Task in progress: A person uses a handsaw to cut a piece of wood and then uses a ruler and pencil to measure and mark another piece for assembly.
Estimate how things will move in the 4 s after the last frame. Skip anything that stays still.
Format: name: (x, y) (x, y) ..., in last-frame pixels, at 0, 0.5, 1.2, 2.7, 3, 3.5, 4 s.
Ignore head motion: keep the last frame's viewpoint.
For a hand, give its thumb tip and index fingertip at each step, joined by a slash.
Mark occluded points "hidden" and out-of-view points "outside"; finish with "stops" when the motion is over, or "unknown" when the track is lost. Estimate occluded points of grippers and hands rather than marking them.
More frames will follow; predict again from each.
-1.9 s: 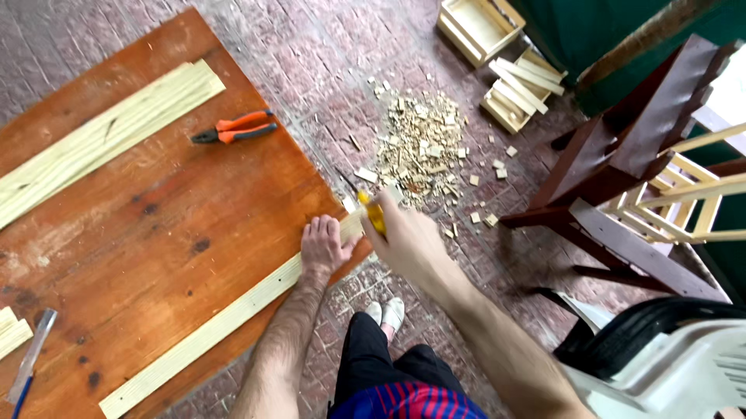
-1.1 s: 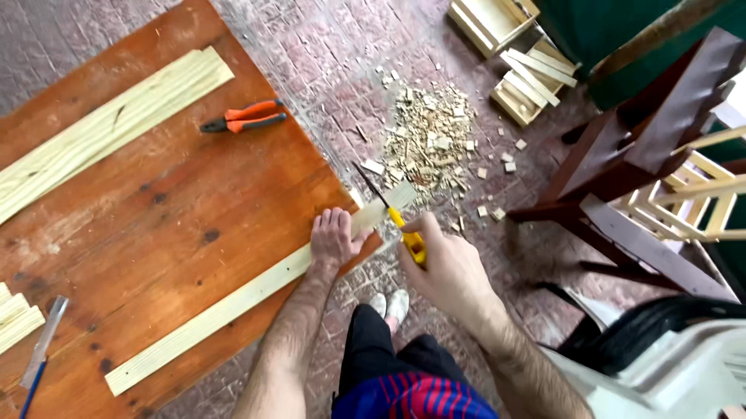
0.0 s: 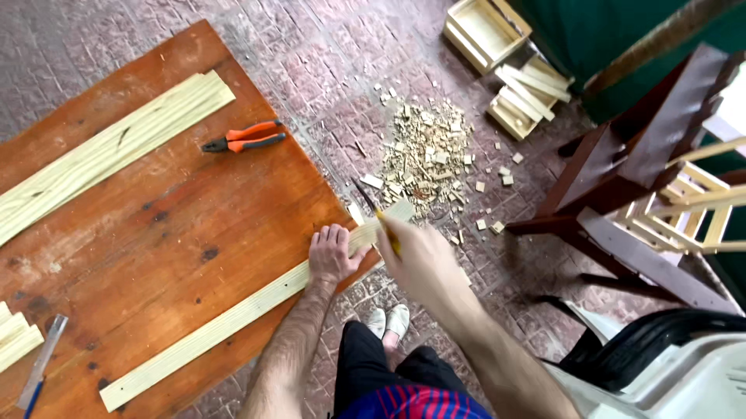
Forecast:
yellow-handled hacksaw: (379, 214) (378, 215) (380, 223) (388, 224) (397, 228) (378, 200) (377, 196)
right hand: (371, 243)/(370, 234) (373, 235)/(370, 225) (376, 255)/(374, 239) (404, 278)/(407, 236) (429, 284)/(424, 264) (395, 234)/(397, 241) (404, 238)/(407, 240)

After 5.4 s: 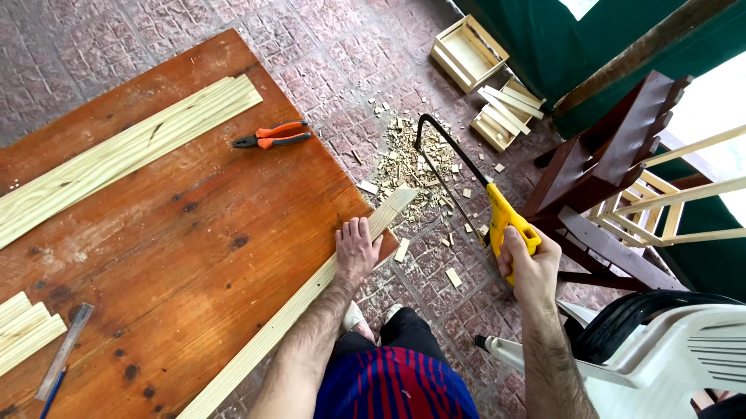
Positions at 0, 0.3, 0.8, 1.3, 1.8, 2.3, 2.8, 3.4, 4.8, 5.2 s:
yellow-handled hacksaw: (480, 196) (477, 202) (483, 203) (476, 208) (479, 209) (473, 209) (436, 200) (429, 202) (388, 164) (383, 160)
long pale wooden slat: (291, 311) (288, 312) (391, 211) (387, 201) (379, 203) (268, 288) (281, 272) (283, 283) (276, 293) (282, 284)
left hand: (383, 238)/(364, 218) (379, 242)/(364, 222) (379, 237)/(377, 225) (373, 226)/(372, 210) (370, 228)/(361, 204) (375, 222)/(371, 219) (393, 227)/(379, 205) stops
right hand: (508, 225)/(506, 252) (503, 230)/(503, 254) (506, 231)/(506, 253) (500, 236)/(499, 257) (504, 243)/(503, 263) (498, 242)/(497, 265) (461, 236)/(457, 257) (448, 239)/(458, 256) (389, 181)/(393, 177) (382, 180)/(385, 177)

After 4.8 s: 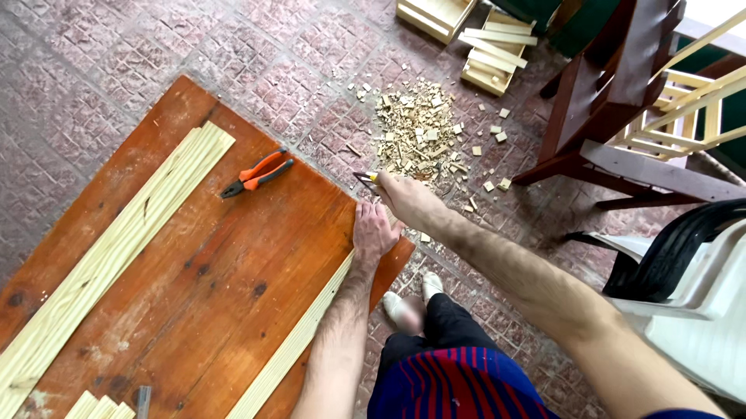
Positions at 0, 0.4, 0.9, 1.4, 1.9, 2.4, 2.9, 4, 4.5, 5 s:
yellow-handled hacksaw: (372, 178) (366, 174) (365, 176) (379, 182) (375, 185) (379, 185) (394, 194) (385, 195) (377, 190) (371, 186)
right hand: (378, 196)/(382, 189) (370, 196)/(374, 191) (371, 197)/(375, 191) (390, 204)/(394, 192) (392, 219)/(391, 205) (393, 208)/(395, 197) (413, 220)/(418, 208) (405, 217)/(405, 204) (393, 216)/(392, 205) (390, 210)/(386, 198)

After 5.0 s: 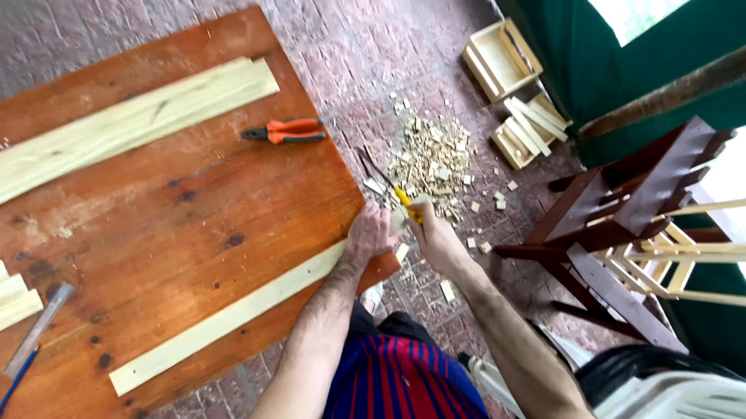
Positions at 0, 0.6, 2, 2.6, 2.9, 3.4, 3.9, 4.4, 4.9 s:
yellow-handled hacksaw: (399, 193) (413, 203) (405, 190) (408, 197) (427, 203) (425, 188) (395, 184) (393, 189) (401, 193)
left hand: (404, 235)/(385, 221) (405, 236)/(387, 221) (405, 227)/(389, 202) (400, 238)/(385, 216) (408, 231)/(386, 218) (408, 234)/(388, 210) (408, 233)/(388, 219) (402, 234)/(385, 218) (407, 231)/(386, 211)
right hand: (406, 223)/(406, 211) (422, 230)/(426, 220) (415, 219)/(419, 207) (420, 229)/(418, 216) (440, 233)/(437, 221) (431, 197)/(435, 196) (396, 189)/(403, 187) (385, 201)/(394, 193) (393, 209)/(399, 200)

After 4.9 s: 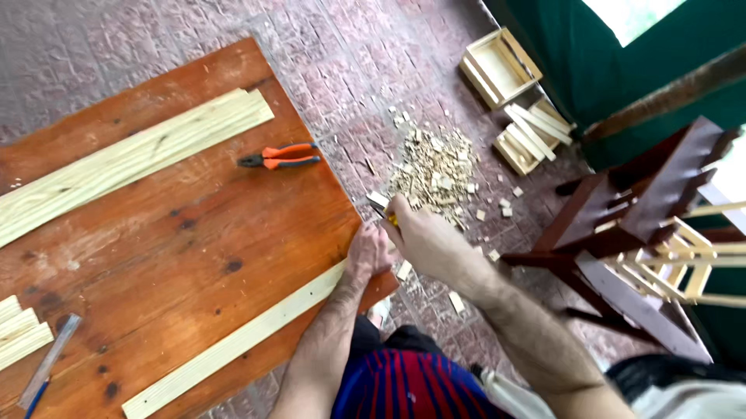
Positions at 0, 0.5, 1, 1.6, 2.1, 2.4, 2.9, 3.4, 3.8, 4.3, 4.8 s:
yellow-handled hacksaw: (388, 216) (412, 217) (410, 220) (391, 208) (393, 206) (401, 215) (384, 201) (389, 207) (383, 197) (385, 200) (389, 209)
right hand: (381, 233)/(388, 224) (411, 238)/(422, 227) (406, 244)/(413, 232) (395, 236)/(399, 223) (397, 232)/(402, 221) (402, 244)/(411, 235) (384, 222)/(390, 215) (386, 226)/(391, 215) (386, 217)/(389, 206) (385, 219)/(389, 208) (389, 230)/(400, 217)

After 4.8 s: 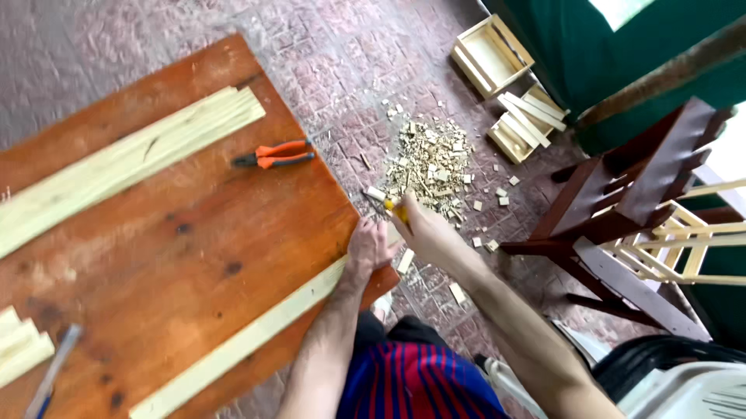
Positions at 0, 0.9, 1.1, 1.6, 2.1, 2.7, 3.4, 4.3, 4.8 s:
yellow-handled hacksaw: (388, 205) (405, 213) (390, 202) (402, 208) (396, 221) (395, 204) (385, 206) (391, 209) (391, 203)
right hand: (389, 225)/(400, 212) (404, 239)/(410, 224) (390, 224)/(394, 212) (409, 234)/(411, 221) (404, 249)/(406, 234) (393, 214)/(397, 207) (384, 222)/(388, 213) (389, 224)/(396, 213) (391, 223)/(395, 211)

